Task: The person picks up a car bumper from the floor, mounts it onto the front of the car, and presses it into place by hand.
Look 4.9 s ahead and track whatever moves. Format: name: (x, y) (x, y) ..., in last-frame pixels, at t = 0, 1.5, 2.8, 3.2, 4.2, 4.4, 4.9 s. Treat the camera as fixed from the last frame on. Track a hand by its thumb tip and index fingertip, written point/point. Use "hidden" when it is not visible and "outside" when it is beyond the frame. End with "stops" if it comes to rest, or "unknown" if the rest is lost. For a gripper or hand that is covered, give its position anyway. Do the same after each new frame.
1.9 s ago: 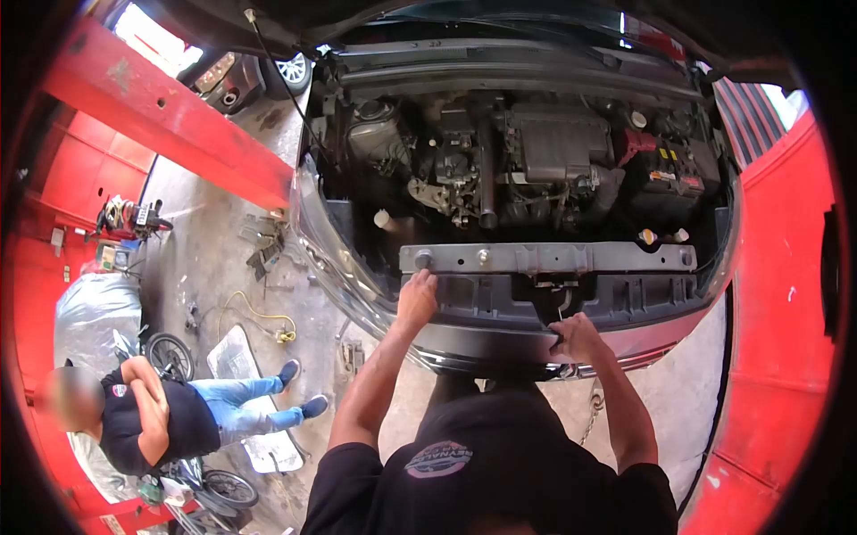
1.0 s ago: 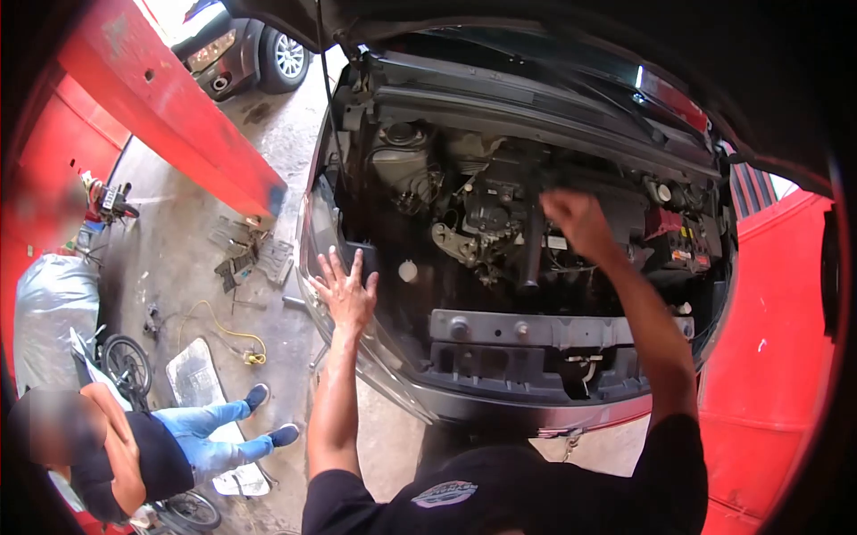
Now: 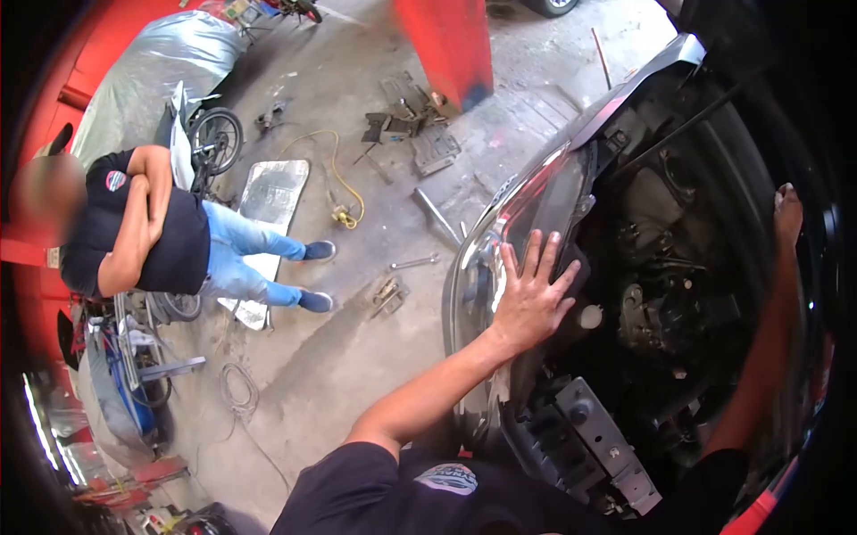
gray front car bumper with chrome grille: (525, 471) (525, 471) (525, 471) (507, 447) (467, 417) (463, 419) (491, 423)
left hand: (572, 303)/(577, 265) (536, 300)/(522, 254) (548, 390)/(551, 368) outside outside outside outside
right hand: (780, 190)/(782, 190) (590, 494)/(592, 486) outside outside outside outside outside

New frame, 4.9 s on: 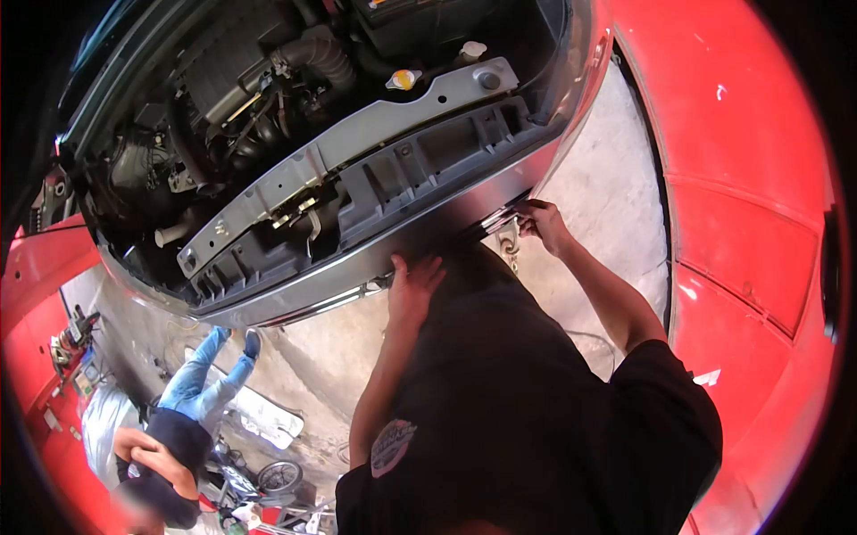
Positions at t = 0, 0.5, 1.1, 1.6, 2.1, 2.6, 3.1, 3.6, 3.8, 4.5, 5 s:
gray front car bumper with chrome grille: (341, 272) (343, 243) (319, 282) (327, 285) (329, 286) (328, 293) (335, 287) (355, 271) (356, 267) (360, 256) (357, 250)
left hand: (391, 259)/(414, 251) (406, 251)/(430, 245) (414, 239)/(431, 235) (418, 236)/(433, 228) (417, 236)/(434, 229) (416, 240)/(428, 236) (416, 239)/(439, 235) (420, 235)/(438, 236) stops
right hand: (522, 207)/(515, 211) (523, 205)/(515, 206) (527, 207)/(519, 207) (547, 208)/(536, 204) (519, 106)/(523, 95) (519, 102)/(522, 96) (503, 110)/(500, 105) (491, 114)/(488, 112) stops

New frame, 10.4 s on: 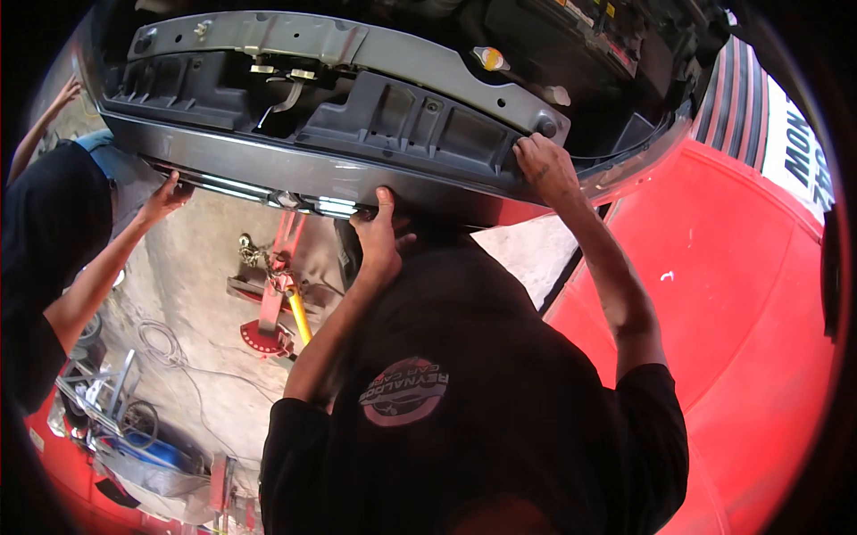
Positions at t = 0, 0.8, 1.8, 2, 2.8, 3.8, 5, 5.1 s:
left hand: (383, 188)/(373, 205) (384, 188)/(375, 204) (385, 187)/(374, 200) (382, 186)/(376, 200) (383, 187)/(373, 199) (384, 192)/(390, 191) (381, 188)/(384, 195) (377, 189)/(380, 196)

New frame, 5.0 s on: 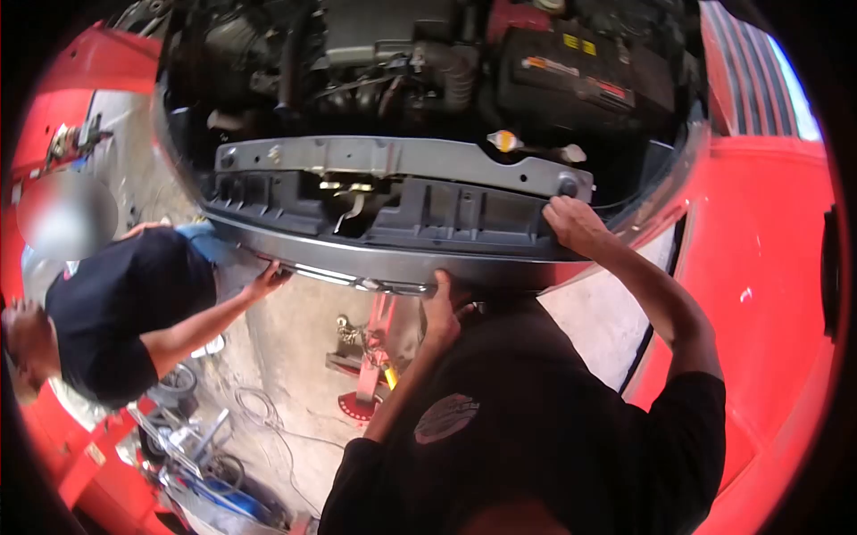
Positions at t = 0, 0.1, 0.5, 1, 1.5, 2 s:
gray front car bumper with chrome grille: (351, 262) (355, 261) (356, 260) (356, 258) (367, 246) (360, 257)

